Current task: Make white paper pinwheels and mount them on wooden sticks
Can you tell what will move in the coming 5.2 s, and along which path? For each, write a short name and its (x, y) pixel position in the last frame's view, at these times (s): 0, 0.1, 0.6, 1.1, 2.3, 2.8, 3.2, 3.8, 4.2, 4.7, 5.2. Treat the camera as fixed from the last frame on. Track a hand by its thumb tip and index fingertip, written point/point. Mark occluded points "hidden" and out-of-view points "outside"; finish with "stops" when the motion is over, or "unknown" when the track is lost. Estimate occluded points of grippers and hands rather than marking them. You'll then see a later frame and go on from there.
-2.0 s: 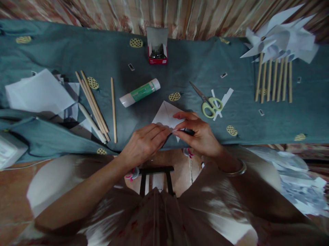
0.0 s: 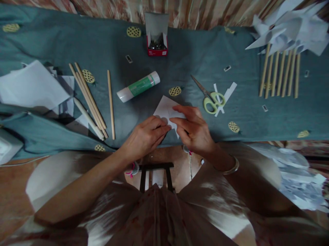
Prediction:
left hand: (167, 133)/(172, 129) (167, 133)/(172, 130) (166, 132)/(170, 131) (164, 131)/(168, 128) (166, 132)/(164, 131) (166, 134)/(165, 133) (164, 135)/(165, 132) (164, 137)/(169, 131) stops
right hand: (177, 125)/(168, 123) (176, 126)/(167, 124) (172, 129)/(159, 123) (189, 118)/(177, 107) (182, 126)/(174, 122) (177, 130)/(173, 132) (173, 125)/(171, 127) (169, 123)/(169, 125) (169, 123)/(169, 123) (170, 123)/(168, 123) (169, 123)/(164, 122)

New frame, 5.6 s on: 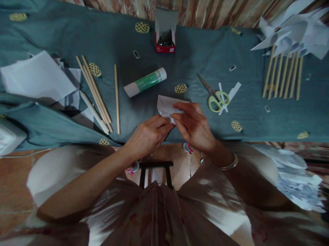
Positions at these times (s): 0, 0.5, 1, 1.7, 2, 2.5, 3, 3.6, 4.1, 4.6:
left hand: (170, 131)/(174, 128) (170, 131)/(171, 130) (170, 132)/(172, 128) (158, 118)/(162, 116) (156, 115)/(161, 114) (171, 125)/(171, 123) (171, 126)/(168, 126) (170, 132)/(171, 128) (170, 134)/(173, 129) (170, 134)/(174, 129)
right hand: (176, 120)/(169, 119) (172, 124)/(165, 121) (190, 111)/(178, 100) (191, 113)/(180, 103) (192, 116)/(180, 108) (190, 119)/(178, 112) (186, 122)/(179, 120) (179, 121)/(177, 123) (176, 117)/(173, 120) (175, 117)/(173, 120)

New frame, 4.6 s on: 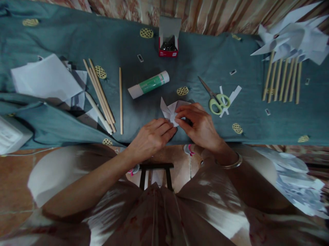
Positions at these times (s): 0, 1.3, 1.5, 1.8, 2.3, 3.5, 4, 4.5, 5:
left hand: (172, 135)/(175, 131) (172, 134)/(175, 130) (172, 133)/(175, 130) (172, 133)/(175, 130) (171, 133)/(175, 130) (163, 123)/(167, 121) (171, 129)/(170, 128) (170, 130)/(168, 131) (170, 133)/(168, 133)
right hand: (177, 118)/(175, 122) (177, 118)/(175, 122) (177, 118)/(175, 121) (177, 119)/(172, 120) (178, 125)/(168, 121) (187, 110)/(184, 99) (185, 117)/(184, 106) (189, 124)/(181, 118) (180, 124)/(177, 125)

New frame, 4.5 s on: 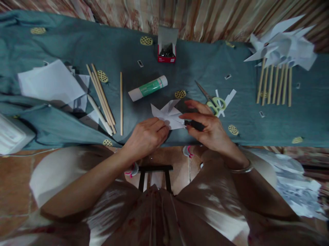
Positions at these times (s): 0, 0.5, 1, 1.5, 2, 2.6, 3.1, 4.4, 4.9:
right hand: (186, 126)/(178, 120) (178, 125)/(175, 127) (175, 123)/(173, 125) (174, 122)/(174, 124) (173, 123)/(174, 124) (176, 127)/(176, 125) (177, 127)/(173, 125) (177, 127)/(170, 123) (178, 129)/(168, 123)

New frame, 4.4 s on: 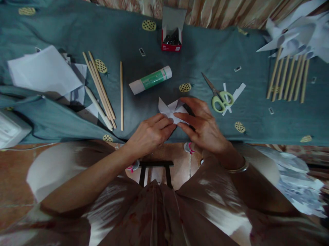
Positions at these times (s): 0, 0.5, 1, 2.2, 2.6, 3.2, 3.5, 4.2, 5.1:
white paper pinwheel: (172, 113) (171, 112) (170, 113) (164, 100) (155, 89) (154, 87) (158, 84) (156, 89) (143, 93)
left hand: (172, 131)/(174, 127) (173, 132)/(174, 128) (160, 118)/(163, 114) (161, 97)/(157, 88) (164, 94)/(154, 81) (160, 91)/(151, 76) (158, 89)/(148, 72) (158, 96)/(147, 71) (145, 100)/(146, 97)
right hand: (181, 122)/(173, 118) (182, 125)/(171, 119) (177, 122)/(170, 119) (164, 120)/(159, 106) (167, 111)/(157, 98) (174, 102)/(154, 92) (184, 91)/(193, 58) (154, 93)/(167, 69) (138, 97)/(149, 76)

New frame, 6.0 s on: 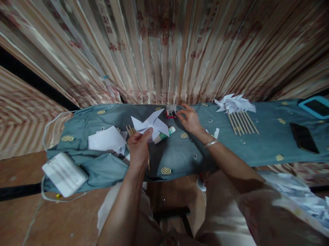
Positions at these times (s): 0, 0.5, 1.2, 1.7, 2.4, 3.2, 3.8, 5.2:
white paper pinwheel: (150, 126) (153, 126) (154, 125) (155, 125) (162, 128) (168, 131) (175, 134) (180, 138)
small metal thumbtack: hidden hidden hidden hidden (182, 135) (182, 145) (188, 139) (181, 141)
left hand: (154, 128)/(149, 131) (156, 127)/(153, 129) (157, 127)/(155, 129) (158, 127)/(155, 128) (165, 130)/(162, 130) (170, 133)/(168, 132) (177, 135)/(175, 136) (184, 140)/(180, 138)
right hand: (178, 116)/(175, 115) (171, 114)/(168, 115) (171, 114)/(169, 115) (172, 111)/(171, 113) (181, 143)/(180, 146) (184, 146)/(180, 149) (189, 140)/(187, 140) (184, 142)/(184, 142)

